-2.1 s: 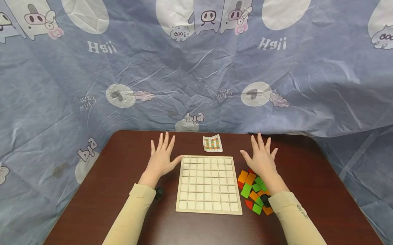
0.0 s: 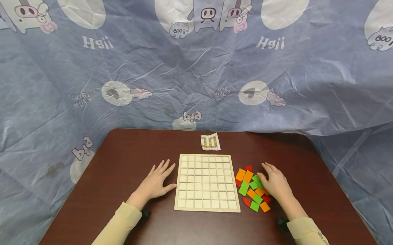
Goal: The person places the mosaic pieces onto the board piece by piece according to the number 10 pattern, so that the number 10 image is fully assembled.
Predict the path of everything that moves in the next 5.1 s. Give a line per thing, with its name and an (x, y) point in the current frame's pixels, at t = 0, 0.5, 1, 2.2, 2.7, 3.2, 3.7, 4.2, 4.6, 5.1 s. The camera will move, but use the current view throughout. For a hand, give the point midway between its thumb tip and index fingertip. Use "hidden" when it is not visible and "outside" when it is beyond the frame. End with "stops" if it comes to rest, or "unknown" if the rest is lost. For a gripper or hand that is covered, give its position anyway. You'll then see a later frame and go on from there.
orange square tile: hidden (261, 176) (261, 175) (259, 172) (221, 162) (191, 162) (185, 163) stops
right hand: (265, 170) (265, 175) (267, 176) (263, 175) (226, 162) (194, 161) (190, 162) (189, 163) (189, 164) (197, 160)

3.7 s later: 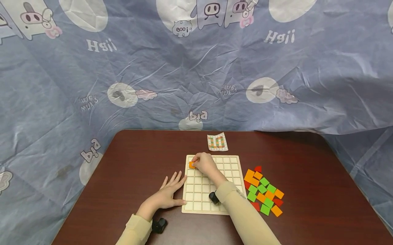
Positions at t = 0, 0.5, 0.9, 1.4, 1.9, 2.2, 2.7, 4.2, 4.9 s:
green square tile: (264, 182) (264, 182) (264, 182) (264, 182) (264, 182) (264, 182) (265, 181) (257, 172) (216, 163)
right hand: (196, 164) (195, 165) (196, 165) (203, 162) (244, 161) (260, 167) (268, 180) (262, 172) (220, 162)

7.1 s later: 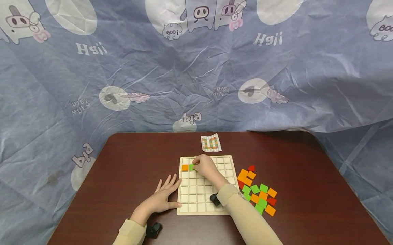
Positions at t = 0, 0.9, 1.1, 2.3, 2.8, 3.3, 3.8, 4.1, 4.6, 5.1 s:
orange square tile: (272, 193) (272, 193) (272, 193) (272, 192) (272, 192) (251, 180) (219, 171) (203, 170) (194, 171) (192, 174)
right hand: (197, 166) (247, 165) (258, 169) (275, 193) (275, 194) (253, 181) (225, 172) (208, 170) (198, 169) (196, 172)

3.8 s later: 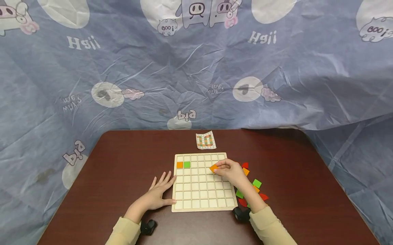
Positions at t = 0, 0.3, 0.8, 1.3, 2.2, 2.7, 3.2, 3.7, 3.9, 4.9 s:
orange square tile: (214, 168) (197, 167) (188, 168) (187, 172) stops
right hand: (219, 169) (203, 167) (193, 167) (191, 169) (196, 168) (222, 165) (251, 171) (260, 180) (260, 183) (261, 186)

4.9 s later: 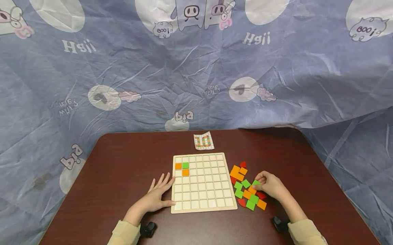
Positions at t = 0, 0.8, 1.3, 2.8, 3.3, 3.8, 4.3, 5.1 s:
green square tile: (256, 183) (231, 174) (207, 171) (185, 180) stops
right hand: (259, 184) (236, 173) (211, 171) (189, 179) (192, 177) (213, 165) (240, 161) (247, 171)

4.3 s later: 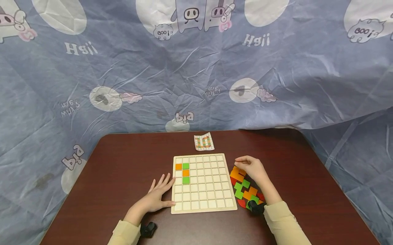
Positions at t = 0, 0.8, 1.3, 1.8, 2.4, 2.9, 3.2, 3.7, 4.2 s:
orange square tile: (243, 172) (243, 171) (242, 173) (236, 168) (205, 174) (189, 183) (187, 186) stops
right hand: (240, 162) (247, 172) (247, 174) (240, 170) (210, 174) (194, 183) (191, 185) stops

